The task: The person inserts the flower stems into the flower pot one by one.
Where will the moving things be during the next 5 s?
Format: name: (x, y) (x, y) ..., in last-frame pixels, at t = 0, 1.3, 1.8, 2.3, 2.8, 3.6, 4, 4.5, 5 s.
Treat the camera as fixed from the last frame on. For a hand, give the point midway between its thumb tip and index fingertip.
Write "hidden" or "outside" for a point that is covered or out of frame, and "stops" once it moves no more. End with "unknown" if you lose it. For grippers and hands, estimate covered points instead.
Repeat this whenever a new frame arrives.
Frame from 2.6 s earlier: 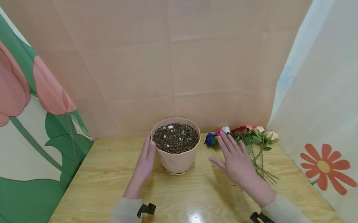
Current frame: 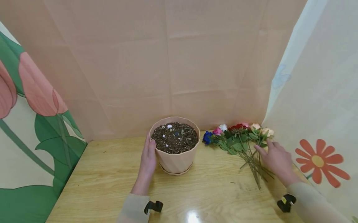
peach rose with stem: (258, 140) (260, 139) (261, 140) (262, 141) (262, 139) (268, 128) (263, 121) (255, 113) (236, 100)
right hand: (269, 142) (264, 147) (268, 147) (269, 149) (270, 148) (266, 132) (260, 124) (248, 116) (231, 109)

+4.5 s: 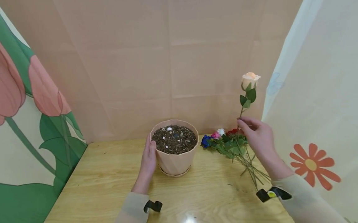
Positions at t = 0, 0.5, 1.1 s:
peach rose with stem: (244, 105) (229, 98) (203, 91)
right hand: (245, 119) (228, 112) (205, 103)

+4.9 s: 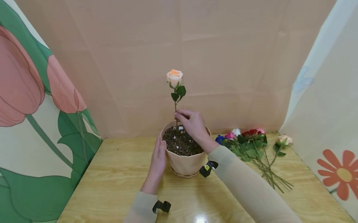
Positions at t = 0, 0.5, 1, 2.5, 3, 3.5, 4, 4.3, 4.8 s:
right hand: (181, 113) (181, 113) (181, 113) (180, 114) (179, 115) (180, 113) (182, 113) (191, 113) (218, 115)

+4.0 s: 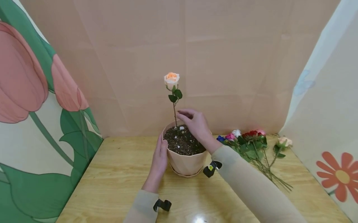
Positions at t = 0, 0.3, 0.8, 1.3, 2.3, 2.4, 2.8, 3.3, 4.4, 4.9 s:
peach rose with stem: (277, 155) (277, 155) (277, 155) (277, 155) (277, 155) (277, 155) (277, 155) (278, 155) (280, 156) (284, 153)
right hand: (184, 113) (192, 114) (220, 116) (250, 122) (289, 149) (289, 151) (287, 155) (285, 157) (284, 158) (287, 154)

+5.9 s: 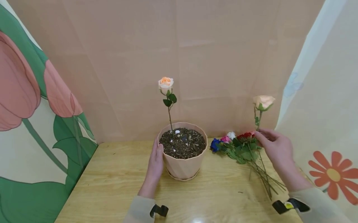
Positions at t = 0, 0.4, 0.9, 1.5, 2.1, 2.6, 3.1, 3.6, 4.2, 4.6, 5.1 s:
peach rose with stem: (258, 125) (248, 114) (233, 100) (209, 92) (196, 94) (187, 98) (184, 102) (185, 103) (184, 104) stops
right hand: (263, 130) (252, 120) (235, 109) (211, 100) (199, 100) (192, 103) (190, 108) (190, 110) (186, 111) stops

